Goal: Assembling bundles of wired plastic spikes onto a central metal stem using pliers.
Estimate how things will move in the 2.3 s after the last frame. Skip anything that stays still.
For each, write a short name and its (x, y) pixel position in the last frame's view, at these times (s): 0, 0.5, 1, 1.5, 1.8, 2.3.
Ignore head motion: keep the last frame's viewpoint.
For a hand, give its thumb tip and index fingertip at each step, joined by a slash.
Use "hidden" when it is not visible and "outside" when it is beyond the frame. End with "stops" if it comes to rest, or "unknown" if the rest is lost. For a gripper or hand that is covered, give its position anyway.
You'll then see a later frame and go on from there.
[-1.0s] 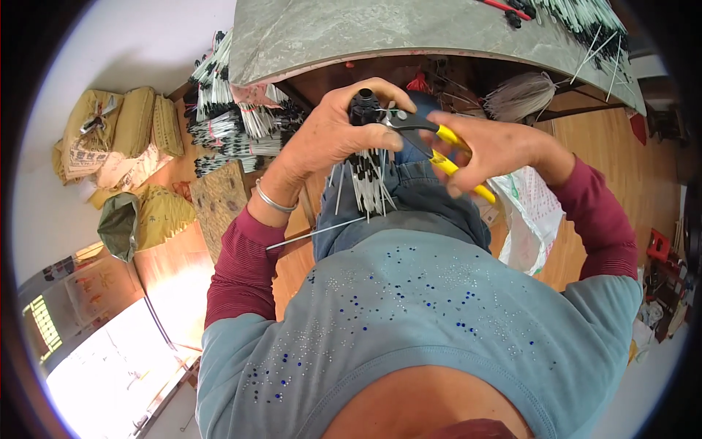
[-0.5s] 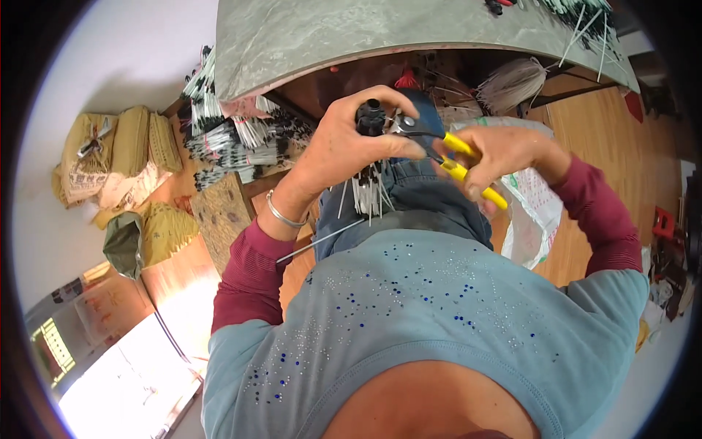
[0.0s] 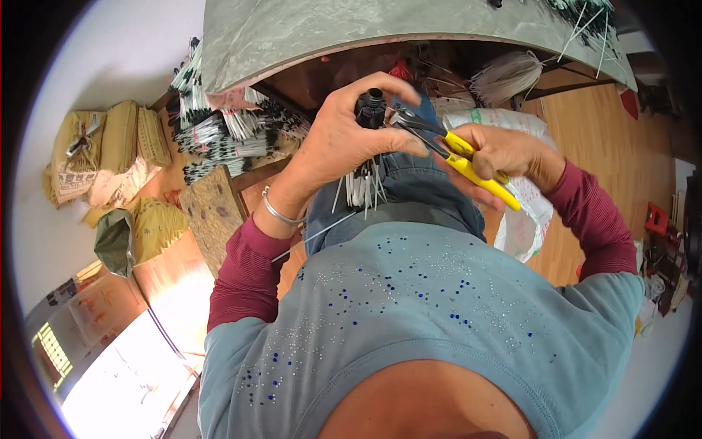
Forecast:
bundle of white spikes with black hub: (366, 154) (358, 153) (349, 151) stops
yellow-handled pliers: (450, 148) (439, 146) (418, 140) (416, 115) (424, 124) (419, 129)
left hand: (426, 159)/(425, 108) (417, 150)/(404, 111) (404, 137)/(393, 102) (394, 128)/(380, 98) (403, 139)/(388, 116) (400, 138)/(380, 118)
right hand: (480, 182)/(450, 172) (470, 177)/(435, 172) (468, 180)/(445, 181) (446, 153)/(444, 107) (459, 161)/(440, 151) (448, 156)/(434, 166)

